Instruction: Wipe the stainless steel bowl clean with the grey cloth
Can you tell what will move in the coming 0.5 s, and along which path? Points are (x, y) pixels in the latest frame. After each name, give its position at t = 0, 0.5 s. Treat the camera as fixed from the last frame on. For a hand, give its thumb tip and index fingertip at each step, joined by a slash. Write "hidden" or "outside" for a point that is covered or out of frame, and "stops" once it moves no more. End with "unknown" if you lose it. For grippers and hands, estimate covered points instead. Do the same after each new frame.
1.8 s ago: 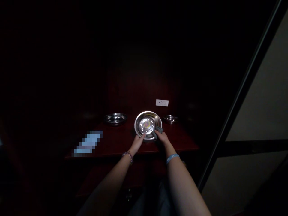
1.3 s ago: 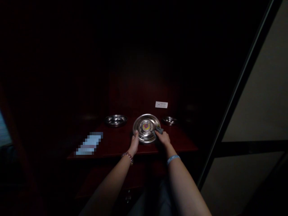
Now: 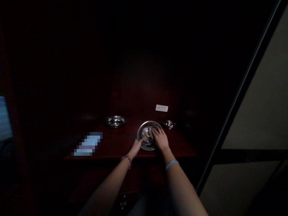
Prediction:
grey cloth: (154, 130) (145, 139)
right hand: (155, 137)/(151, 130) (144, 145)/(147, 138)

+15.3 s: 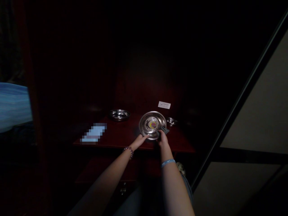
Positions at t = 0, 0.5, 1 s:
left hand: (150, 135)/(150, 132) (146, 132)/(146, 131) (145, 130)/(145, 130)

